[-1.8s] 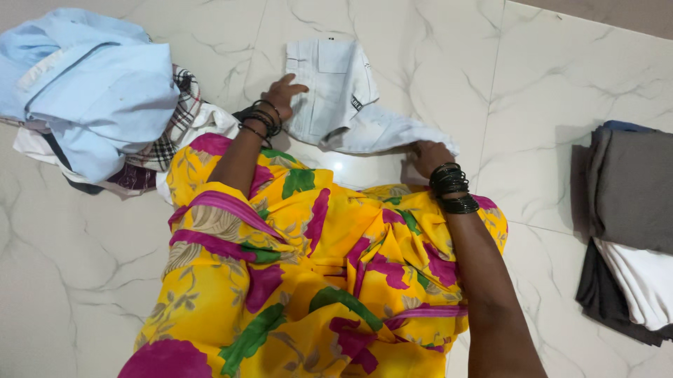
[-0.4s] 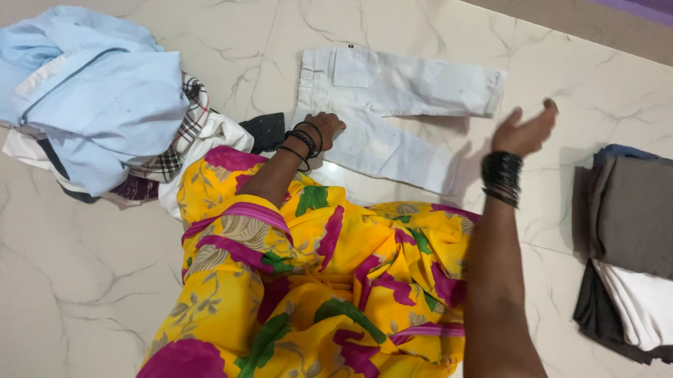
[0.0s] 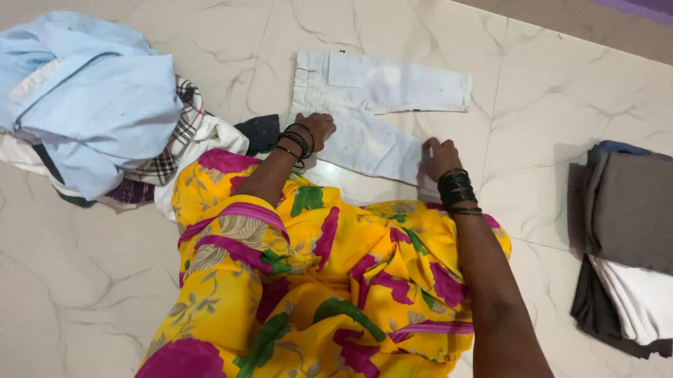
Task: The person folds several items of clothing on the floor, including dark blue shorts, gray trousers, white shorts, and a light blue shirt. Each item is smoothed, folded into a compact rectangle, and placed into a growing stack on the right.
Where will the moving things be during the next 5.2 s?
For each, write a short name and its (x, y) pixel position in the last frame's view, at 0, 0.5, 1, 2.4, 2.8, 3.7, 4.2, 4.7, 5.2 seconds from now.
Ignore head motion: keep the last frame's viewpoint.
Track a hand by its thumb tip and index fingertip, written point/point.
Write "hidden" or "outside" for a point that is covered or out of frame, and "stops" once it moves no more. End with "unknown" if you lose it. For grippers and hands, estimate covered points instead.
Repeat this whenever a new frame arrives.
small white printed pants: (368, 107) (374, 112) (403, 114) (401, 113) (395, 113) (386, 110) (394, 117) (392, 120) (388, 116)
left hand: (315, 141)/(332, 130) (319, 141)/(337, 130) (322, 139)/(344, 128) (317, 139)/(336, 136) (311, 131)/(327, 129) (318, 131)/(327, 135) (313, 123)/(341, 96) stops
right hand: (423, 162)/(432, 145) (349, 119)/(366, 92) (447, 112)/(475, 112) (365, 163)/(369, 152) (460, 166)/(484, 162) (406, 97)/(430, 80) (351, 101)/(361, 76) (466, 112)/(491, 102) (361, 148)/(366, 117)

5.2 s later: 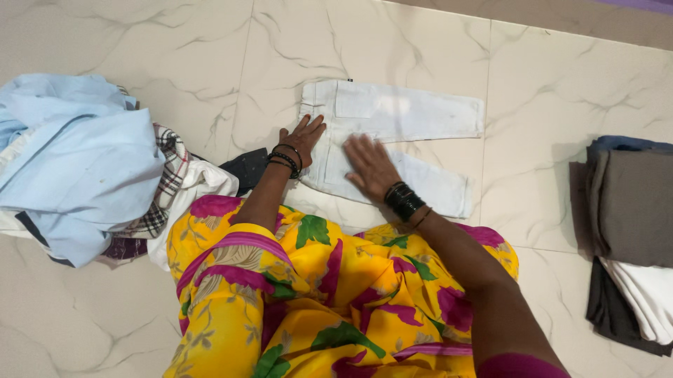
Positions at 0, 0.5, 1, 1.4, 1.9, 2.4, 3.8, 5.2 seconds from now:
small white printed pants: (376, 136) (377, 136) (378, 132) (379, 136) (392, 123) (383, 115) (392, 135) (357, 120)
left hand: (299, 153)/(324, 125) (304, 151)/(326, 129) (305, 193)/(309, 182) (309, 186)/(313, 174) (291, 127)/(316, 107) (287, 140)/(311, 125) (312, 161)/(332, 138) (312, 158)/(336, 134)
right hand: (353, 172)/(354, 140) (487, 164)/(508, 162) (437, 207)/(445, 178) (448, 200)/(449, 190) (489, 129)/(502, 118) (455, 143)/(460, 134) (377, 154)/(386, 130) (423, 153)/(432, 141)

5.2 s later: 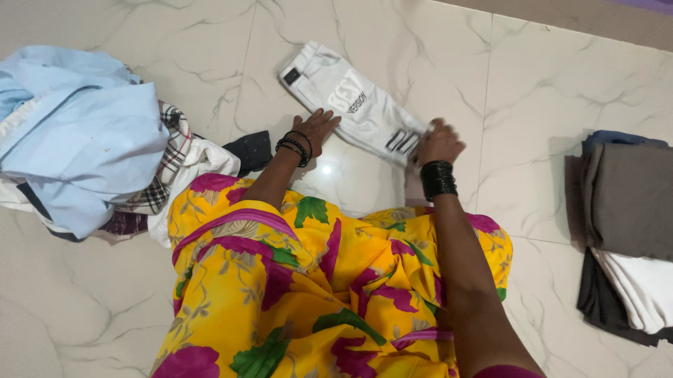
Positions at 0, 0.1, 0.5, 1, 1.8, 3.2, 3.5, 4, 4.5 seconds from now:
small white printed pants: (360, 107) (364, 108) (369, 110) (393, 131) (366, 125) (370, 130) (369, 128) (378, 112) (370, 113)
left hand: (314, 144)/(338, 120) (315, 144)/(342, 121) (323, 151)/(347, 128) (316, 125)/(338, 99) (306, 125)/(327, 103) (327, 126)/(338, 121) (312, 114)/(326, 104) (305, 101)/(316, 80) (320, 148)/(345, 131)
right hand: (424, 142)/(432, 130) (434, 138)/(451, 125) (432, 147)/(452, 149) (461, 118)/(475, 106) (360, 154)/(367, 124) (337, 167)/(351, 130) (351, 151)/(354, 130) (404, 130)/(414, 123) (357, 137)/(362, 106)

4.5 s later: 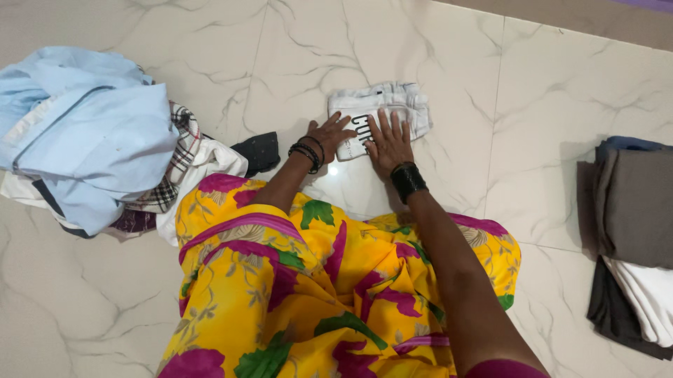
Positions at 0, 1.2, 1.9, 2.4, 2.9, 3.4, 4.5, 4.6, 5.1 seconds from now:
small white printed pants: (380, 119) (374, 148) (392, 120) (383, 137) (383, 139) (382, 147) (453, 145) (483, 126) (400, 145)
left hand: (328, 152)/(354, 136) (328, 139)/(347, 133) (325, 104)/(340, 93) (335, 143)/(353, 137) (337, 151)/(363, 138) (340, 167)/(364, 152) (341, 157)/(356, 148) (343, 157)/(358, 147) (337, 158)/(357, 144)
right hand: (366, 142)/(372, 112) (395, 162)/(416, 140) (400, 164)/(397, 145) (367, 151)/(377, 124) (406, 132)/(440, 110) (416, 132)/(447, 125) (468, 140)/(503, 134) (475, 139)/(507, 130) (388, 170)/(398, 154)

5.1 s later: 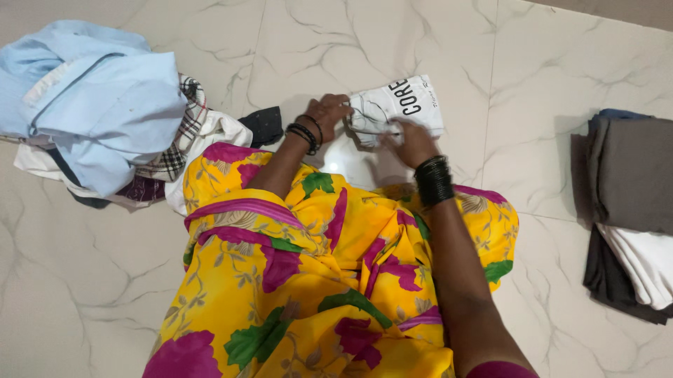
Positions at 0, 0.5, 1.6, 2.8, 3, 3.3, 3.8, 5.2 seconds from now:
small white printed pants: (394, 112) (390, 108) (395, 112) (354, 104) (352, 105) (354, 104) (358, 112) outside
left hand: (332, 128)/(352, 114) (337, 133)/(351, 130) (337, 133)/(351, 132) (327, 98)/(341, 75) (326, 109)/(346, 92) (321, 111)/(343, 99) (318, 121)/(343, 104) (321, 167)/(339, 139)
right hand: (382, 136)/(392, 121) (393, 126)/(406, 104) (382, 142)/(380, 124) (414, 107)/(439, 93) (375, 117)/(388, 88) (376, 115)/(393, 88) (381, 126)/(400, 112) (654, 191)/outside

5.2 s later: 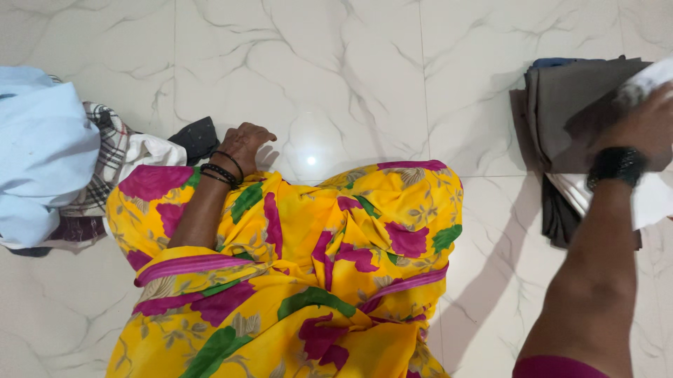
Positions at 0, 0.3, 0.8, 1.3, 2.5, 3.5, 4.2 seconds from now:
small white printed pants: (647, 84) (609, 113) (563, 133) stops
light blue shirt: (37, 149) (37, 149) (37, 149) (5, 147) (276, 85) (304, 78) (285, 83)
left hand: (262, 174)/(273, 141) (272, 162)/(272, 145) (128, 155)/(115, 125) outside (276, 148)/(310, 133) (268, 173)/(287, 154) (244, 150)/(248, 147)
right hand: (597, 125)/(650, 95) (534, 148)/(575, 122) (324, 164)/(326, 146) (322, 165)/(324, 154) (374, 140)/(382, 136) (373, 110)/(388, 85) (331, 125)/(337, 115)

